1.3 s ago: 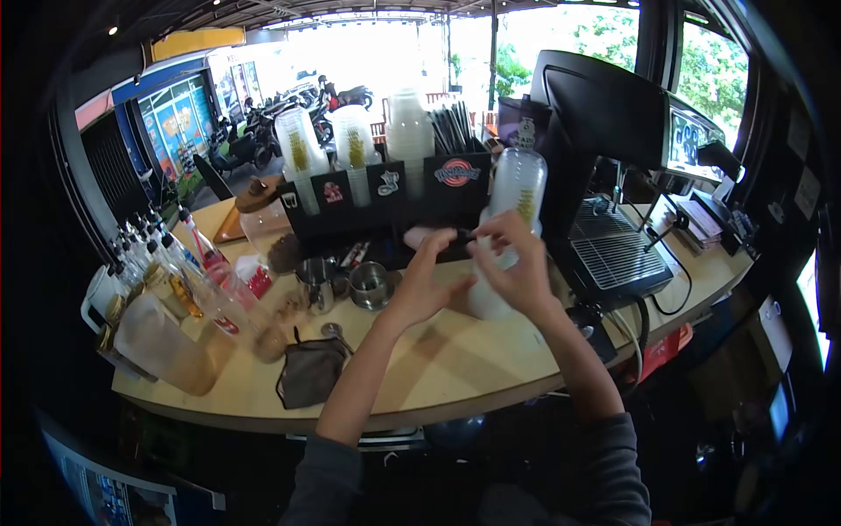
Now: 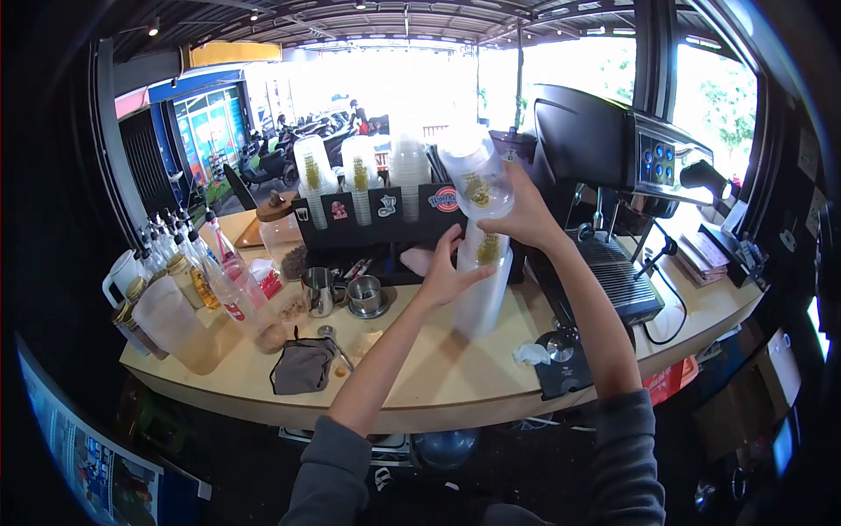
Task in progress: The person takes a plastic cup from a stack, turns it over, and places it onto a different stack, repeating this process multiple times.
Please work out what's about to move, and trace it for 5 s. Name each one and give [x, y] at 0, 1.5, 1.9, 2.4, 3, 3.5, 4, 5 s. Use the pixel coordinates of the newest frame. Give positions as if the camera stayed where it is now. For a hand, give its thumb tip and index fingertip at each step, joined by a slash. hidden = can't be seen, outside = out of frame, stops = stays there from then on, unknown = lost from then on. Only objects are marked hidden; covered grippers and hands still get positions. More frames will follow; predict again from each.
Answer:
clear plastic cups with yellow print: [476, 176] [342, 292] [350, 290] [335, 258] [319, 190] [346, 130] [356, 155] [359, 156]
left hand: [492, 269]/[460, 224] [332, 309]/[320, 280] [340, 304]/[328, 276] [326, 257]/[326, 245] [336, 208]/[314, 167] [348, 214]/[337, 184] [350, 224]/[338, 186] [486, 282]/[459, 236]
right hand: [483, 218]/[497, 161] [370, 287]/[362, 282] [377, 286]/[370, 282] [358, 281]/[360, 270] [326, 213]/[309, 158] [337, 133]/[349, 91] [347, 159]/[354, 126] [483, 200]/[501, 178]

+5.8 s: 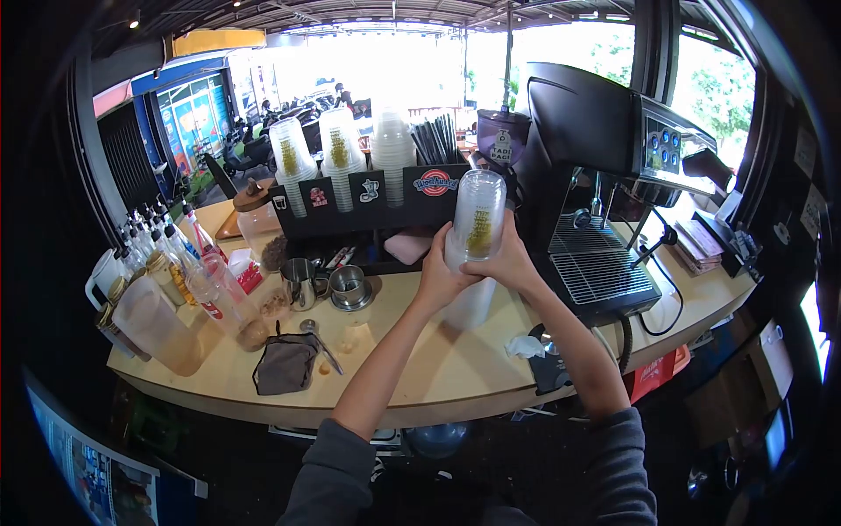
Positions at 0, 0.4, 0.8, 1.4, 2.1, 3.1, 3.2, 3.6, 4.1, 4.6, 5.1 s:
clear plastic cups with yellow print: [480, 217] [481, 207] [449, 183] [357, 274] [331, 296] [295, 223] [294, 210] [274, 112] [289, 140] stops
left hand: [485, 272]/[447, 219] [487, 271]/[449, 218] [479, 264]/[440, 207] [333, 282]/[329, 262] [303, 300]/[308, 287] [297, 238]/[274, 201] [299, 235]/[275, 192] [273, 200]/[262, 168] [272, 219]/[270, 183] [272, 203]/[271, 170] [396, 265]/[387, 234]
right hand: [465, 263]/[495, 206] [467, 257]/[493, 208] [477, 230]/[480, 158] [405, 280]/[401, 233] [361, 290]/[350, 280] [291, 236]/[305, 177] [268, 225]/[273, 165] [253, 112]/[265, 72] [264, 136]/[273, 109] [266, 146]/[281, 103] [387, 237]/[385, 222]

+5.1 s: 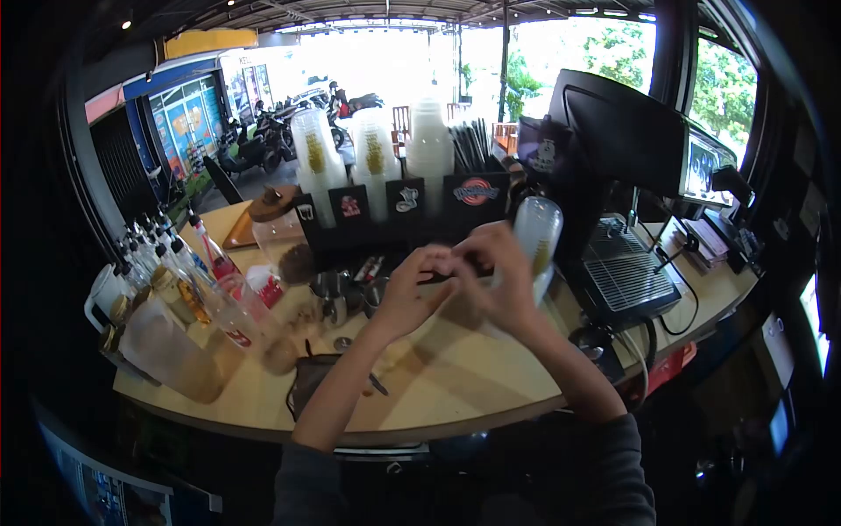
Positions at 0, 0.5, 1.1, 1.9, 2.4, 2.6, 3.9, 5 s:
clear plastic cups with yellow print: [536, 234] [532, 242] [534, 204] [456, 339] [449, 358] [449, 356] [366, 102] [373, 135]
left hand: [458, 285]/[444, 251] [535, 296]/[497, 243] [539, 296]/[502, 247] [432, 340]/[426, 324] [435, 372]/[412, 340] [438, 373]/[412, 338] [370, 210]/[343, 173] [376, 221]/[358, 180]
right hand: [461, 260]/[463, 245] [520, 293]/[548, 232] [531, 260]/[549, 201] [500, 344]/[484, 328] [496, 355]/[481, 341] [493, 357]/[477, 344] [351, 92]/[382, 44] [357, 134]/[375, 99]

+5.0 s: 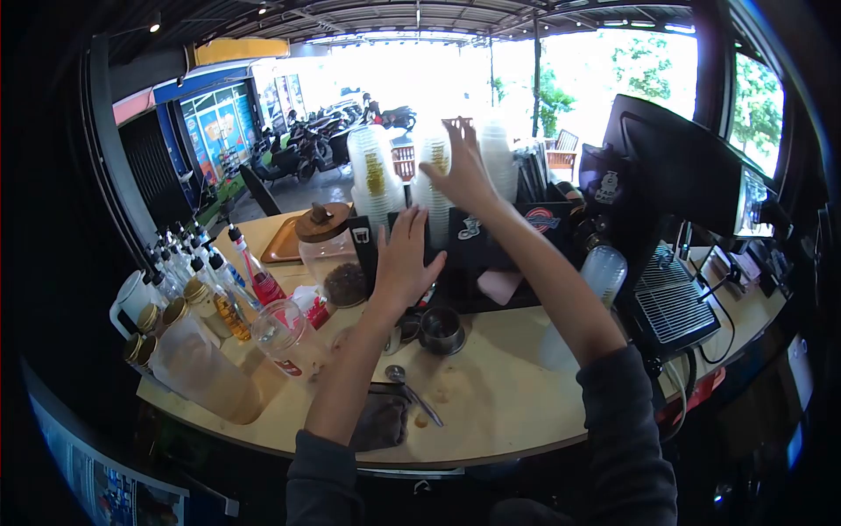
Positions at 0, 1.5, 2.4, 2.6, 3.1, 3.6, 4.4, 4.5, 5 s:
clear plastic cups with yellow print: [603, 276] [610, 254] [526, 373] [522, 380] [476, 363] [419, 191] [364, 138] [365, 149] [366, 151]
left hand: [442, 251]/[424, 207] [599, 337]/[567, 294] [498, 376]/[489, 356] [498, 387]/[485, 363] [493, 379]/[452, 339] [401, 256]/[357, 218] [382, 252]/[355, 212] stops
right hand: [424, 157]/[444, 121] [599, 310]/[615, 249] [576, 380]/[560, 370] [572, 383]/[555, 373] [533, 390]/[549, 350] [411, 206]/[436, 129] [344, 135]/[353, 101] [346, 147]/[353, 111] [351, 157]/[367, 102]

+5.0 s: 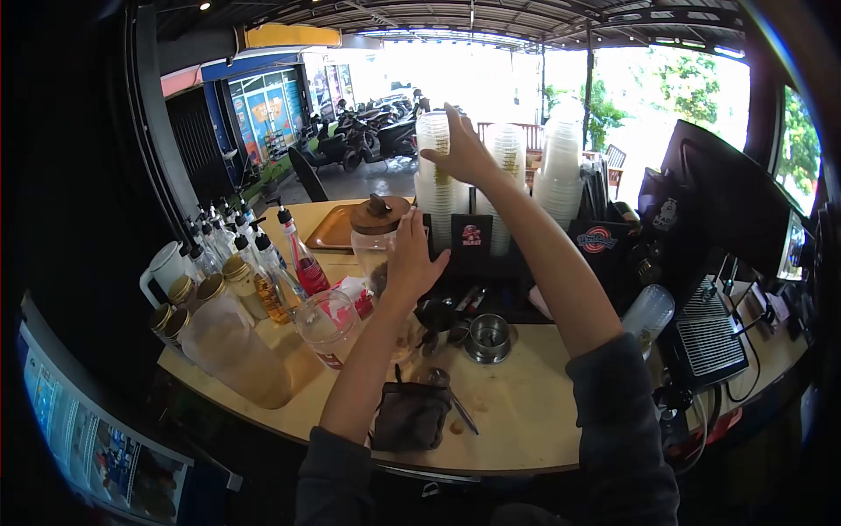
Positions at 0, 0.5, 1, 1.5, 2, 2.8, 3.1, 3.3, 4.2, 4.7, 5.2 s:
clear plastic cups with yellow print: [648, 316] [648, 316] [645, 324] [639, 324] [641, 325] [642, 325] [642, 326] [642, 326] [650, 313] [648, 335] [597, 394]
left hand: [444, 249]/[418, 205] [592, 347]/[581, 307] [631, 372]/[609, 320] [628, 370]/[610, 323] [631, 370]/[609, 324] [629, 365]/[611, 323] [630, 365]/[611, 324] [633, 367]/[612, 324] [632, 368]/[614, 326] [640, 377]/[604, 295] [569, 400]/[554, 367]
right hand: [420, 152]/[441, 99] [605, 276]/[617, 253] [627, 366]/[664, 309] [618, 366]/[651, 313] [621, 365]/[648, 319] [621, 363]/[649, 322] [621, 364]/[649, 322] [622, 364]/[650, 322] [630, 354]/[648, 307] [656, 380]/[667, 306] [636, 404]/[619, 391]

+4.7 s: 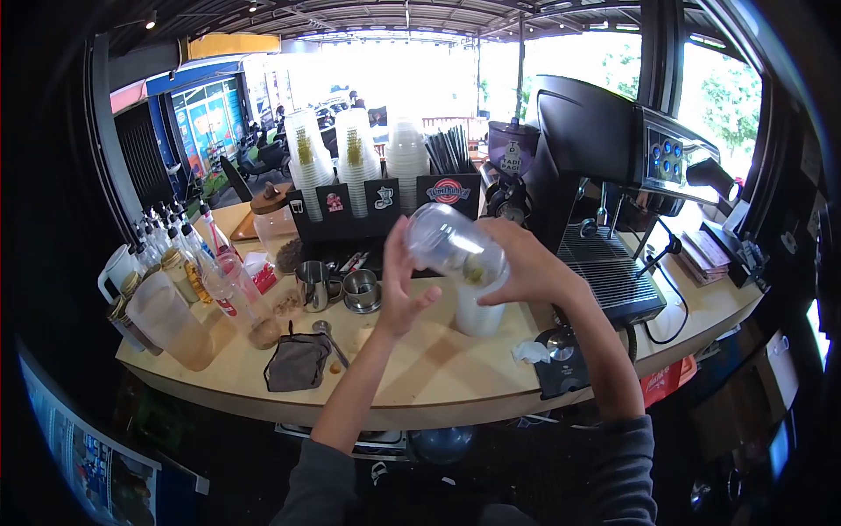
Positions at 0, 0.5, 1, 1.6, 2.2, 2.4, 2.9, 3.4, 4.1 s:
clear plastic cups with yellow print: [457, 249] [417, 309] [426, 323] [435, 323] [420, 329] [406, 322] [368, 272] [339, 100] [351, 129]
left hand: [443, 284]/[404, 218] [389, 315]/[381, 290] [394, 329]/[389, 304] [410, 329]/[401, 299] [401, 324]/[394, 301] [409, 329]/[403, 308] [381, 307]/[355, 249] [349, 211]/[332, 174] [350, 222]/[332, 177]
right hand: [486, 296]/[476, 221] [459, 317]/[443, 307] [469, 332]/[455, 317] [477, 330]/[462, 322] [452, 354]/[441, 338] [427, 369]/[420, 344] [358, 299]/[378, 226] [329, 97]/[351, 50] [336, 133]/[352, 96]

